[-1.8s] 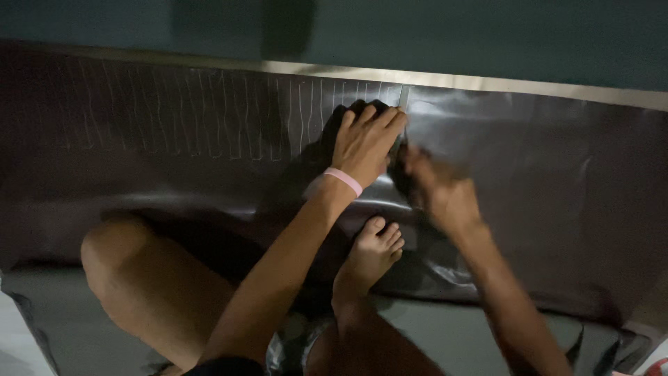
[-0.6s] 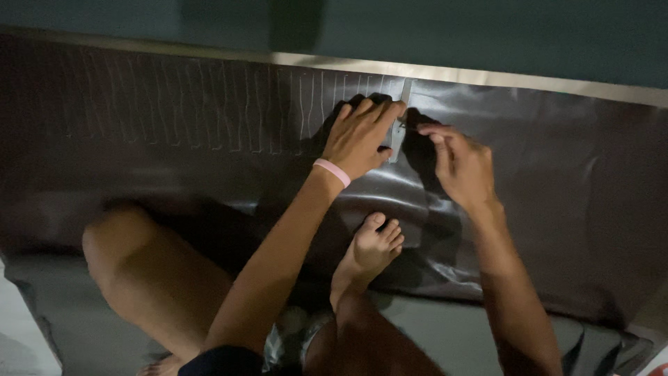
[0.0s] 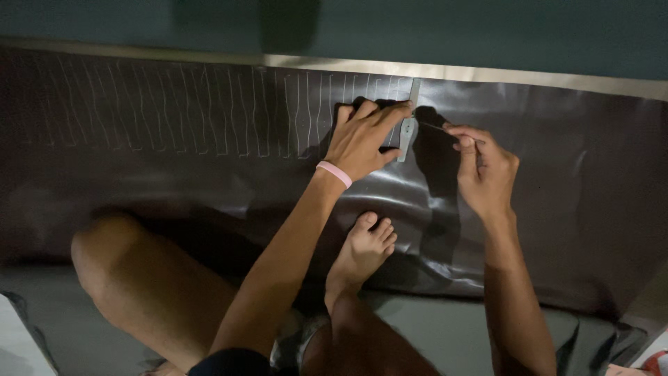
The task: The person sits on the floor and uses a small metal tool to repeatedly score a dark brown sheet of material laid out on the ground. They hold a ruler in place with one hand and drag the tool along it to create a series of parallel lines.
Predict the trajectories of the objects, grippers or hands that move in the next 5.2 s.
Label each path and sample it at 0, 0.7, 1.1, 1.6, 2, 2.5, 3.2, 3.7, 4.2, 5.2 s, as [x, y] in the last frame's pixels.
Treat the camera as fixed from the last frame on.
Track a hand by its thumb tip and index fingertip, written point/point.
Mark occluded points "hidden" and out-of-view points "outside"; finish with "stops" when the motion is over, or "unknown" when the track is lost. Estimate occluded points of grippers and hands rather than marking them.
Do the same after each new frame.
thin metal scoring tool: [451, 132] [436, 113] [438, 103] [441, 90] [415, 173] [428, 139] [473, 135] [475, 135] [463, 115] [452, 90]
left hand: [399, 156]/[409, 108] [414, 146]/[415, 126] [397, 153]/[410, 132] [414, 134]/[415, 121] [396, 148]/[407, 119] [397, 149]/[410, 114] [411, 153]/[421, 109] [412, 156]/[423, 109] [416, 144]/[424, 120] [428, 138]/[425, 116]
right hand: [461, 131]/[453, 125] [448, 119]/[439, 116] [411, 157]/[399, 152] [454, 103]/[442, 92] [425, 185]/[420, 177] [438, 148]/[429, 140] [486, 134]/[475, 130] [485, 134]/[475, 129] [486, 116]/[474, 112] [468, 97]/[456, 93]

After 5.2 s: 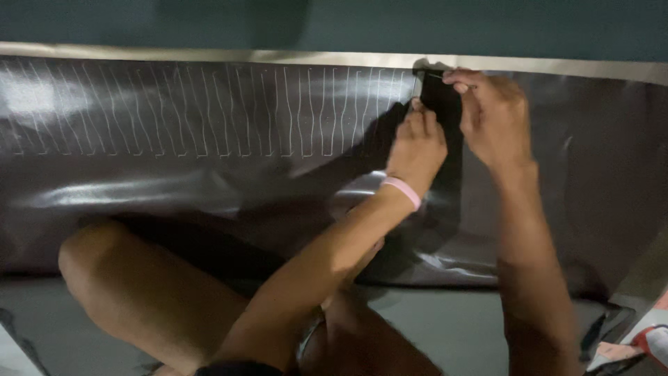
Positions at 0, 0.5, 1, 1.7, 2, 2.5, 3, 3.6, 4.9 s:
small gray tapered ruler template: [414, 111] [417, 108] [418, 107] [433, 109] [415, 90] [415, 90] [383, 132] [371, 140] [377, 131]
thin metal scoring tool: [449, 79] [426, 165] [442, 130] [474, 177] [464, 244] hidden hidden hidden hidden
left hand: [424, 129]/[420, 107] [412, 137]/[416, 110] [409, 137]/[425, 93] [409, 138]/[418, 125] [316, 155]/[318, 150] [310, 211]/[311, 207] [309, 190]/[308, 185] [353, 178]/[358, 139] [410, 168]/[392, 140]
right hand: [465, 86]/[453, 82] [444, 178]/[433, 167] [454, 144]/[445, 134] [483, 184]/[475, 173] [468, 244]/[462, 244] [444, 199]/[455, 183] [369, 184]/[382, 141] [359, 186]/[371, 142] [353, 189]/[336, 181]

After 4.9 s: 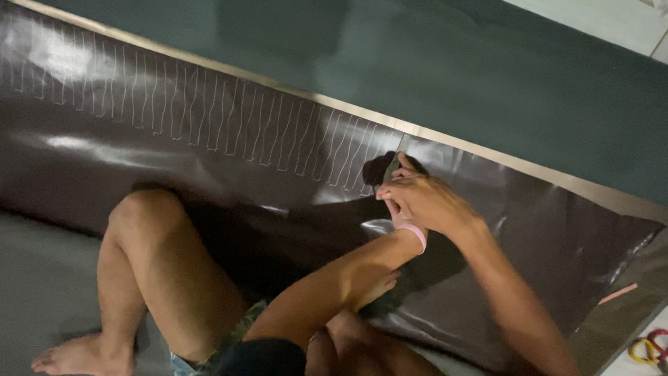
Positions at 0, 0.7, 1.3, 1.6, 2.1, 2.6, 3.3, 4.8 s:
small gray tapered ruler template: [391, 167] [389, 155] [387, 160] [387, 159] [401, 158] stops
thin metal scoring tool: hidden [417, 147] [401, 198] [407, 176] [448, 167] [459, 171] [458, 171] [408, 201]
left hand: [424, 203]/[416, 175] [376, 173]/[389, 157] [380, 184]/[397, 142] [381, 180]/[399, 139] [392, 186]/[414, 142] [393, 185]/[412, 143] [393, 184]/[409, 144] [391, 177]/[409, 147]
right hand: [391, 205]/[377, 196] [426, 165]/[417, 150] [411, 207]/[403, 199] [416, 184]/[410, 174] [457, 170]/[449, 164] [469, 173]/[461, 166] [467, 172]/[460, 164] [419, 210]/[407, 193]

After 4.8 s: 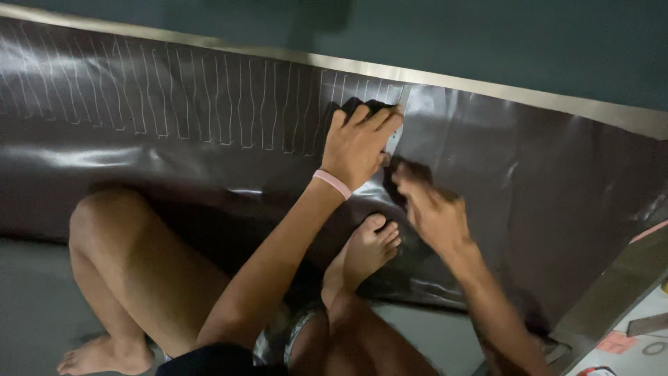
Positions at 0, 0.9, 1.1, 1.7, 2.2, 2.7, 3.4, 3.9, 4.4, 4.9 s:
small gray tapered ruler template: [397, 125] [396, 129] [399, 129] [412, 128] [412, 130] [412, 131] [410, 126] [415, 123] [413, 125] [411, 129]
thin metal scoring tool: [402, 180] [414, 144] [431, 140] [460, 150] [464, 141] [455, 123] [444, 98] [415, 178] [430, 144] [427, 145]
left hand: [382, 154]/[399, 118] [384, 159]/[398, 108] [391, 167]/[404, 112] [402, 168]/[414, 115] [401, 166]/[413, 118] [400, 164]/[417, 133] [422, 146]/[423, 131] [403, 154]/[420, 115] [400, 156]/[414, 112] [400, 160]/[412, 114]
right hand: [416, 188]/[400, 171] [427, 149]/[421, 141] [449, 148]/[439, 139] [472, 151]/[461, 145] [479, 142]/[468, 134] [413, 176]/[401, 164] [458, 108]/[447, 98] [427, 191]/[419, 184] [443, 152]/[433, 141] [439, 153]/[434, 143]

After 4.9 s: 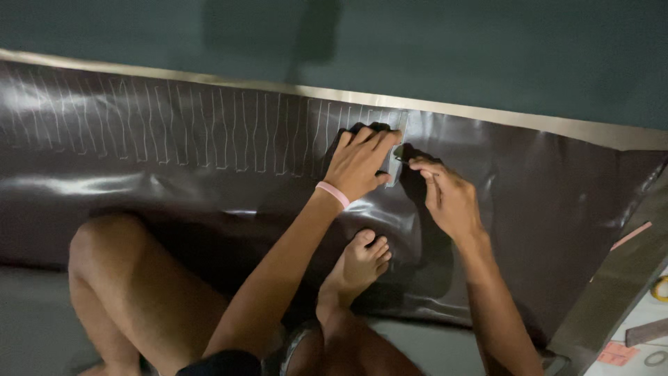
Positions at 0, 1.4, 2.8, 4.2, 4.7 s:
small gray tapered ruler template: [398, 149] [410, 151] [407, 153] [422, 163] [425, 158]
thin metal scoring tool: [413, 164] [461, 148] [413, 207] [462, 182] hidden
left hand: [389, 179]/[398, 136] [404, 174]/[414, 151] [395, 177]/[405, 154] [416, 194]/[425, 148] [418, 184]/[427, 172]
right hand: [425, 171]/[419, 162] [477, 153]/[465, 144] [424, 215]/[415, 203] [477, 189]/[467, 182] [429, 185]/[418, 181]

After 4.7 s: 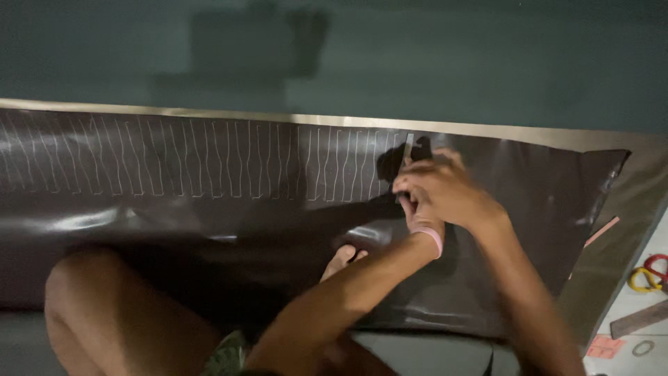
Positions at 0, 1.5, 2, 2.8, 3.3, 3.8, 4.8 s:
small gray tapered ruler template: [405, 167] [400, 166] [401, 164] [409, 164] [416, 165] [418, 173] [416, 164]
thin metal scoring tool: hidden [422, 193] [433, 178] [455, 185] [446, 161] [438, 137] [437, 195]
left hand: [399, 193]/[407, 181] [393, 190]/[400, 155] [396, 192]/[402, 153] [405, 193]/[408, 157] [413, 192]/[428, 167] [414, 197]/[424, 179] [410, 189]/[419, 152]
right hand: [410, 195]/[400, 191] [432, 203]/[426, 198] [444, 185]/[437, 178] [465, 190]/[458, 183] [426, 203]/[411, 187] [449, 154]/[437, 147] [446, 204]/[439, 196]

